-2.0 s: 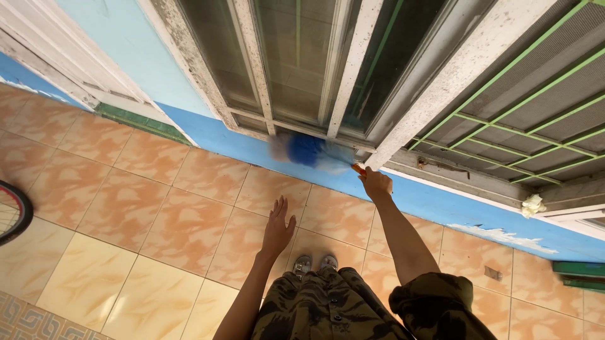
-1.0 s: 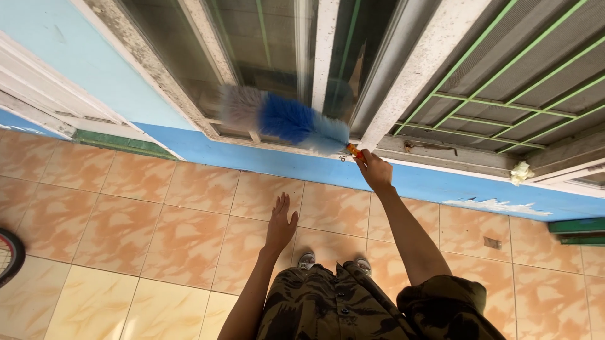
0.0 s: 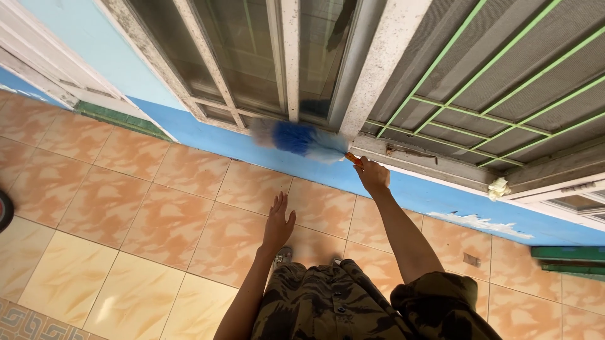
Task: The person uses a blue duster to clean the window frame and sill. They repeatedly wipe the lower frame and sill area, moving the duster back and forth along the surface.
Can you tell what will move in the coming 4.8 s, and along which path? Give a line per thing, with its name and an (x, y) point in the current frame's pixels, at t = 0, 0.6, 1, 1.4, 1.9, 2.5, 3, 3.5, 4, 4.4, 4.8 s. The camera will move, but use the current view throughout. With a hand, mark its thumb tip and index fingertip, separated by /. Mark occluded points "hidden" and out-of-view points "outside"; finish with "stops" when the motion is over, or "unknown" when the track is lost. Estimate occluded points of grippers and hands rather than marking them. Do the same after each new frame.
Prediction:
blue feather duster with orange handle: (308, 141) (316, 125) (342, 160) (322, 104) (330, 143) (316, 90) outside (309, 19) outside (374, 57) (396, 3)
left hand: (295, 213)/(288, 194) (311, 220)/(302, 202) (317, 228)/(307, 209) (319, 228)/(308, 209) (320, 229)/(310, 210) (307, 211)/(298, 192) (288, 189)/(281, 169) (274, 180)/(269, 160) (267, 184)/(263, 163) (273, 190)/(270, 169) (284, 205)/(282, 184)
right hand: (356, 168)/(362, 164) (371, 160)/(377, 155) (386, 179)/(391, 175) (379, 150)/(386, 146) (385, 150)/(390, 151) (380, 125)/(386, 123) (378, 60)/(387, 54) (359, 95)/(367, 92) (386, 5)/(389, 29) (344, 135)/(345, 143) (361, 106)/(362, 117)

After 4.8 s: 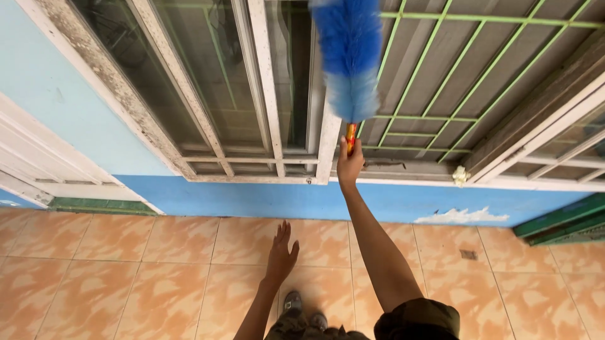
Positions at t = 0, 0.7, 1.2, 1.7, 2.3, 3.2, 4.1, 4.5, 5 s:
blue feather duster with orange handle: (350, 57) (338, 48) (324, 12) (315, 36) (287, 34) (233, 28) (193, 19) (172, 30) (166, 37)
left hand: (297, 240)/(290, 222) (282, 230)/(274, 210) (265, 220)/(257, 199) (255, 213)/(249, 191) (230, 214)/(227, 193) (204, 208)/(199, 187) (191, 207)/(185, 186) (183, 211)/(174, 190) (166, 213)/(155, 193)
right hand: (344, 136)/(346, 145) (333, 129)/(338, 133) (309, 60)/(313, 69) (300, 98)/(303, 99) (275, 100)/(282, 103) (233, 110)/(240, 115) (200, 85)/(211, 85) (189, 95)/(202, 97) (186, 102)/(200, 105)

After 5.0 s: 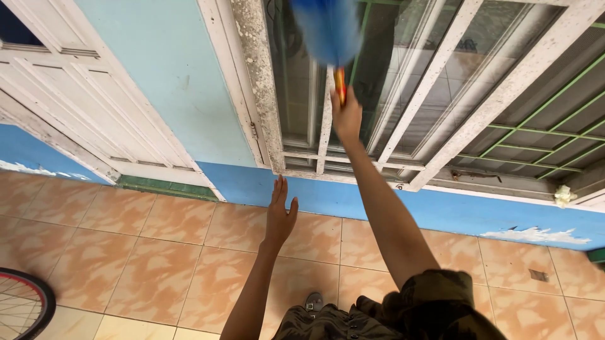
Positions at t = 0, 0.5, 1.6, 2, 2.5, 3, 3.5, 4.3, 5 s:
blue feather duster with orange handle: (327, 21) (356, 19) (304, 51) (316, 148) (313, 77) (322, 136) (312, 111) (301, 149) (294, 175)
left hand: (296, 199)/(286, 177) (289, 201)/(279, 182) (318, 226)/(304, 209) (320, 234)/(305, 218) (330, 233)/(314, 218) (323, 242)/(307, 226) (321, 241)/(305, 225) (296, 242)/(284, 226) (281, 242)/(272, 224)
right hand: (331, 89)/(338, 93) (344, 30)/(354, 34) (356, 105)/(365, 102) (367, 159)/(373, 155) (367, 125)/(372, 123) (380, 157)/(384, 155) (371, 152)/(377, 146) (347, 185)/(353, 181) (326, 212)/(334, 214)

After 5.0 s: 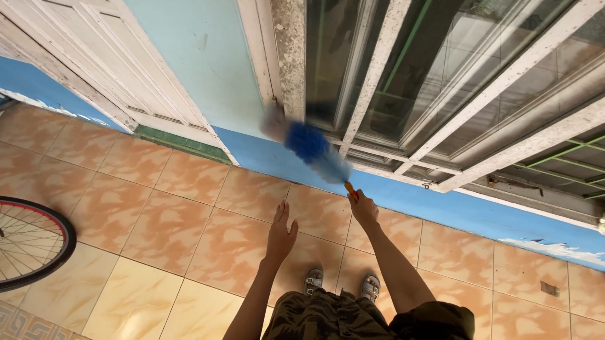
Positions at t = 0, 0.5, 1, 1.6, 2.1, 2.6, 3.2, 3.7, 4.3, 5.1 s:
blue feather duster with orange handle: (317, 151) (316, 163) (327, 175) (336, 169) (357, 171) (362, 175) (369, 176) (385, 179) (395, 186) (389, 181)
left hand: (295, 222)/(288, 202) (294, 229)/(288, 209) (300, 231)/(292, 212) (308, 233)/(299, 215) (333, 237)/(322, 219) (349, 240)/(337, 222) (370, 245)/(357, 227) (382, 253)/(369, 234) (382, 245)/(371, 225) (378, 246)/(370, 227)
right hand: (345, 195)/(353, 198) (343, 204)/(349, 207) (353, 207)/(360, 211) (372, 196)/(380, 196) (394, 195)/(401, 193) (400, 196)/(406, 193) (410, 197)/(415, 194) (428, 202)/(432, 198) (436, 212)/(442, 210) (440, 209)/(444, 203)

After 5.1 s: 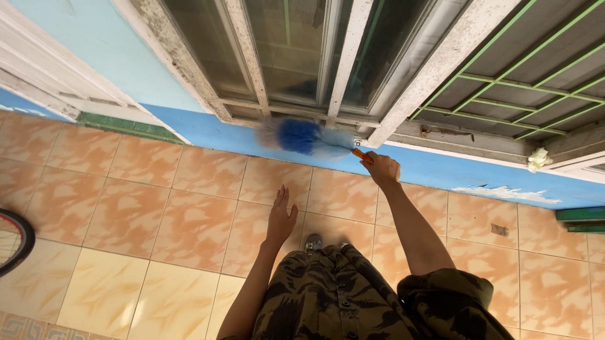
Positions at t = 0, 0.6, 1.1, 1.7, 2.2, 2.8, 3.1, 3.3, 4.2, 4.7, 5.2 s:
blue feather duster with orange handle: (313, 139) (324, 135) (337, 124) (355, 123) (365, 122) (374, 143) (383, 152) (376, 124) (355, 78) outside outside
left hand: (296, 204)/(289, 186) (297, 201)/(289, 184) (322, 202)/(311, 184) (345, 210)/(333, 193) (366, 212)/(354, 195) (384, 211)/(371, 194) (386, 213)/(373, 196) (385, 209)/(371, 192) (347, 201)/(335, 184) (332, 199)/(320, 180) (328, 186)/(319, 164)
right hand: (362, 161)/(368, 155) (375, 158)/(380, 152) (390, 149)/(395, 143) (406, 152)/(410, 146) (419, 149)/(424, 143) (426, 161)/(430, 156) (428, 160)/(432, 156) (438, 130)/(440, 128) (435, 101)/(442, 95) (444, 84)/(454, 81) outside

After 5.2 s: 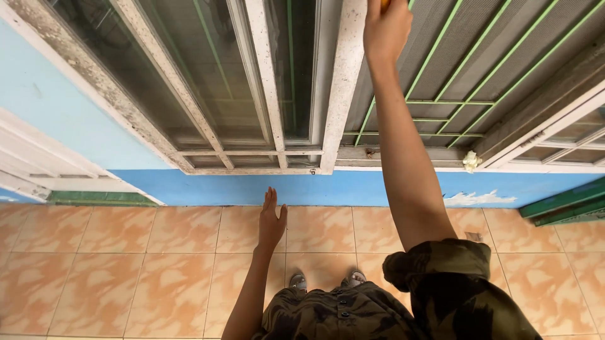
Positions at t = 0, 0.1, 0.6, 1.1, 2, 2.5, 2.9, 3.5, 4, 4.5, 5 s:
blue feather duster with orange handle: (384, 4) (387, 10) (382, 21) (374, 12) (365, 81) (372, 61) (360, 151) (355, 188) (358, 185) (368, 200) (357, 197)
left hand: (284, 206)/(273, 188) (283, 202)/(272, 184) (280, 201)/(273, 183) (294, 200)/(287, 183) (341, 200)/(332, 181) (347, 211)/(336, 194) (357, 230)/(346, 214) (360, 244)/(351, 228) (351, 240)/(344, 225) (340, 239)/(335, 223) (336, 240)/(333, 225)
right hand: outside/(379, 15) (374, 2)/(378, 22) (366, 58)/(371, 66) (362, 46)/(352, 62) (355, 160)/(354, 169) (370, 139)/(363, 153) (368, 210)/(367, 221) (367, 233)/(370, 241) (368, 235)/(372, 243) (371, 250)/(373, 259) (360, 249)/(362, 252)

